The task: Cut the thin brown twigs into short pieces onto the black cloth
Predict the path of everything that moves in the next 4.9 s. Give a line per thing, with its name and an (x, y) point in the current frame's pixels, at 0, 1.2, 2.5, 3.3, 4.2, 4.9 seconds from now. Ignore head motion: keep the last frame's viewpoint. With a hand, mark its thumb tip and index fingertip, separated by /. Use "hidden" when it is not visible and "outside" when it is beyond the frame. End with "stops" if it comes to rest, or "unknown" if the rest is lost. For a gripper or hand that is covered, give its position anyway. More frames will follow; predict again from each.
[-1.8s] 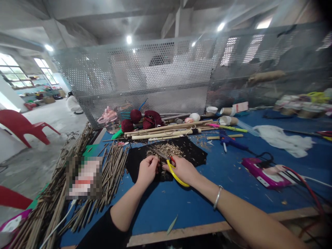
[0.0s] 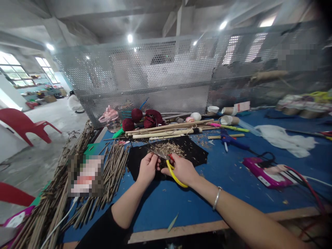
scissors with yellow and red handles: (170, 164) (170, 164) (193, 141) (178, 154) (174, 161) (174, 161)
small thin twig: hidden hidden (173, 137) (157, 143) (156, 150) (157, 151)
left hand: (159, 154)/(159, 160) (160, 156)/(163, 159) (173, 139)/(168, 142) (151, 146)/(149, 145) (156, 152)/(156, 152) (157, 153)/(158, 153)
right hand: (163, 170)/(171, 163) (163, 168)/(171, 160) (188, 142)/(194, 145) (172, 160)/(179, 153) (169, 168)/(176, 162) (167, 168)/(176, 163)

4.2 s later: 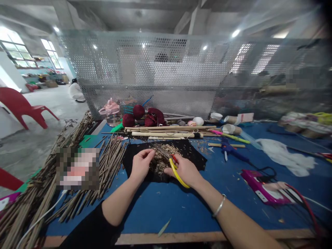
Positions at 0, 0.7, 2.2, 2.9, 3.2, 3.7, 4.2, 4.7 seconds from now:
scissors with yellow and red handles: (172, 163) (172, 164) (171, 164) (172, 163) (201, 145) (198, 147) (194, 149) (194, 148)
pile of cut twig pieces: (162, 158) (162, 158) (162, 158) (162, 158) (162, 158) (162, 155) (165, 158) (171, 159)
left hand: (155, 152)/(155, 152) (156, 153)/(156, 153) (156, 153)/(158, 154) (156, 154)/(157, 155) (155, 156)/(156, 153) (178, 165)/(182, 167) (181, 178)/(178, 177) (173, 160)/(173, 161)
right hand: (166, 170)/(174, 165) (164, 170)/(173, 166) (163, 171)/(173, 166) (167, 167)/(175, 163) (192, 146)/(199, 148) (192, 148)/(198, 151) (191, 150)/(197, 151) (190, 150)/(196, 152)

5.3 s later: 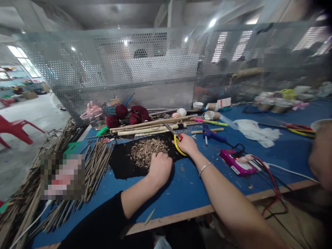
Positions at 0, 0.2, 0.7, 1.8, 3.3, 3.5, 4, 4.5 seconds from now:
scissors with yellow and red handles: (176, 139) (177, 138) (177, 138) (174, 139) (156, 156) (156, 157) (157, 155) (158, 154)
pile of cut twig pieces: (148, 152) (155, 151) (145, 150) stops
thin brown twig bunch: hidden hidden hidden (111, 164) (143, 156) (149, 159) (150, 150) (151, 150)
left hand: (171, 160)/(168, 163) (152, 145)/(150, 141) (119, 148)/(117, 144) (100, 177)/(101, 177) (150, 168)/(144, 170) (149, 171)/(146, 171) (107, 169)/(107, 172) (107, 173)/(105, 171)
right hand: (173, 141)/(179, 141) (174, 141)/(179, 141) (174, 141)/(180, 142) (171, 142)/(177, 143) (146, 163)/(152, 158) (147, 165)/(152, 159) (150, 161)/(155, 157) (150, 159)/(155, 157)

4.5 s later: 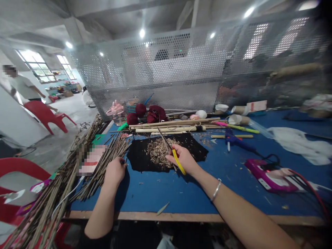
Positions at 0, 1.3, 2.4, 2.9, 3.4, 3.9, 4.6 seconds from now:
thin brown twig bunch: (167, 148) (161, 151) (159, 152) (158, 151) (158, 152) (158, 150) (159, 149)
left hand: (125, 164)/(124, 162) (162, 148)/(163, 150) (161, 150)/(162, 156) (160, 148)/(161, 154) (160, 149)/(162, 155) (160, 147)/(161, 150) (159, 147)/(161, 150)

